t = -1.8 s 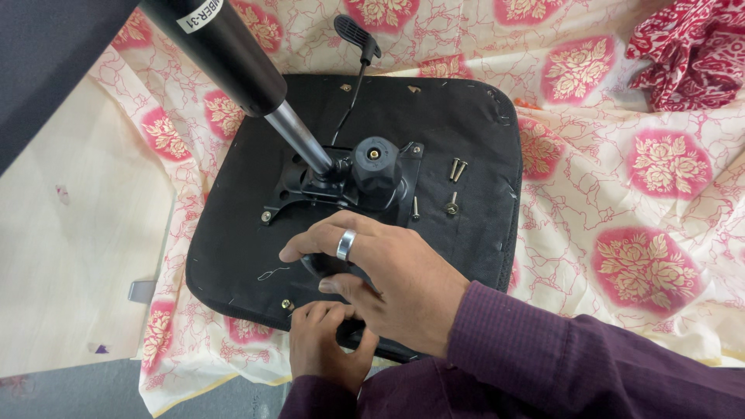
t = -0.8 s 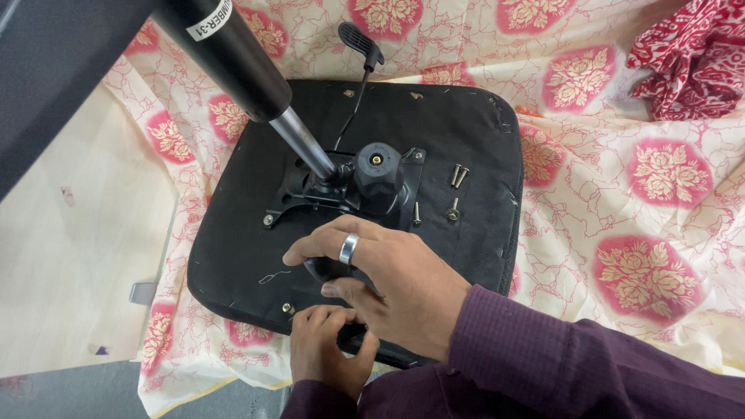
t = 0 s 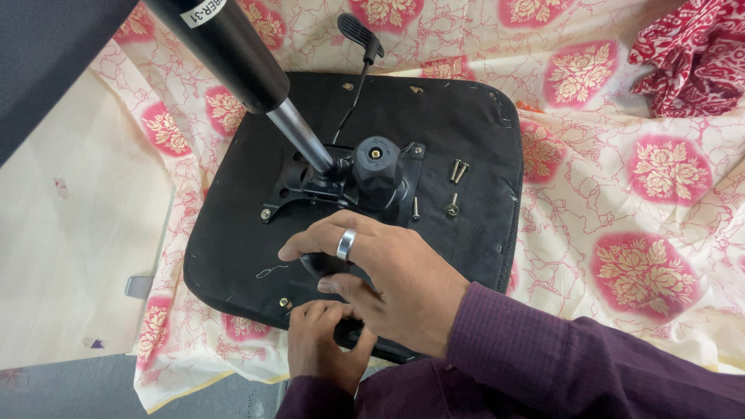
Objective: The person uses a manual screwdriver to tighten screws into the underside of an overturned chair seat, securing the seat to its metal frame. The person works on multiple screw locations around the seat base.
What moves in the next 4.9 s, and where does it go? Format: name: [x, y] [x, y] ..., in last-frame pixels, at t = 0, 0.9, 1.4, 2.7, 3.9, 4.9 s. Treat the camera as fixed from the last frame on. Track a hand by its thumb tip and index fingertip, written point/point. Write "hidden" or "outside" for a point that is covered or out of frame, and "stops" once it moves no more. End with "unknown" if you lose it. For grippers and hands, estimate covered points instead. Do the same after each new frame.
black-handled screwdriver: [326, 267] [326, 266] [327, 261] [330, 258] [338, 253] [335, 247]
left hand: [370, 331]/[356, 316] [373, 334]/[356, 316] [371, 331]/[358, 317] [374, 334]/[363, 321] [379, 332]/[357, 331] [373, 331]/[358, 323]
right hand: [328, 284]/[289, 251] [331, 283]/[289, 250] [333, 280]/[292, 246] [332, 277]/[293, 240] [339, 272]/[300, 233] [333, 266]/[300, 224]

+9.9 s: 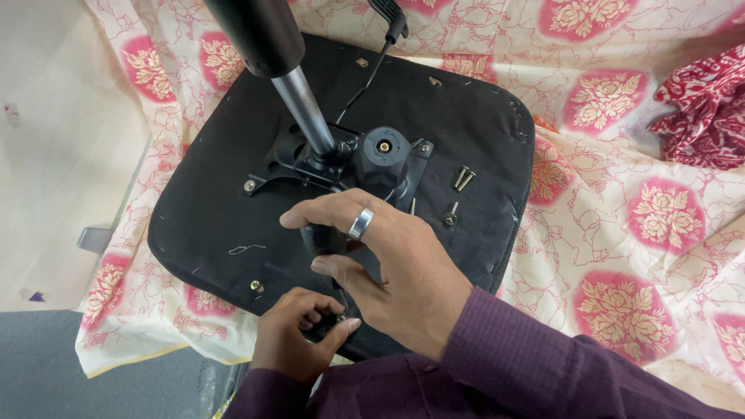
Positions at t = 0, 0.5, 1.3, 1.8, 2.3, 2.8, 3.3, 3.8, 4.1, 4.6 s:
left hand: [353, 328]/[337, 311] [350, 327]/[337, 303] [334, 328]/[332, 304] [341, 322]/[331, 310] [345, 326]/[343, 313] [349, 329]/[346, 318] stops
right hand: [322, 268]/[291, 217] [321, 266]/[291, 216] [322, 256]/[291, 208] [310, 256]/[283, 206] [314, 262]/[290, 215] [314, 263]/[291, 216] [325, 267]/[296, 219] [322, 261]/[293, 214] [326, 258]/[296, 208] [321, 262]/[292, 213]

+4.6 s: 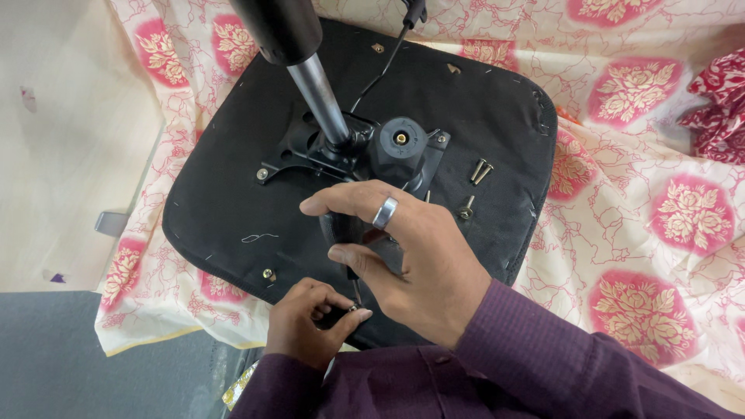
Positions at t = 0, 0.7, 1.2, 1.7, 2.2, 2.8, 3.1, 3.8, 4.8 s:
right hand: [340, 257]/[311, 206] [341, 260]/[313, 210] [341, 260]/[313, 210] [339, 262]/[309, 211] [338, 262]/[308, 211] [337, 266]/[304, 215] stops

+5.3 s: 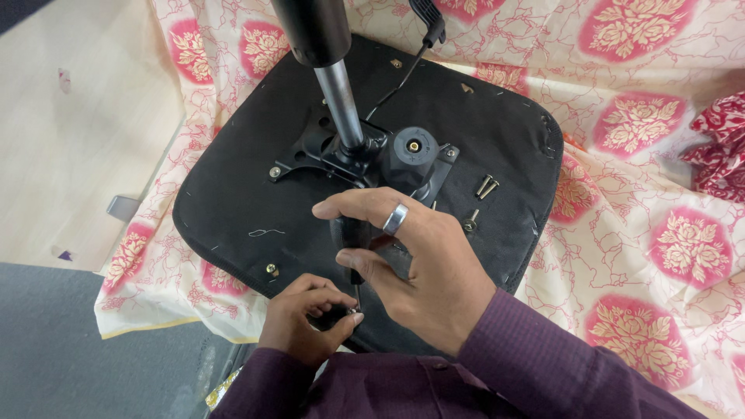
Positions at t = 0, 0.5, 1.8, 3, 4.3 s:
right hand: [347, 261]/[322, 208] [345, 259]/[323, 206] [342, 264]/[318, 213] [363, 253]/[335, 204] [351, 242]/[323, 196]

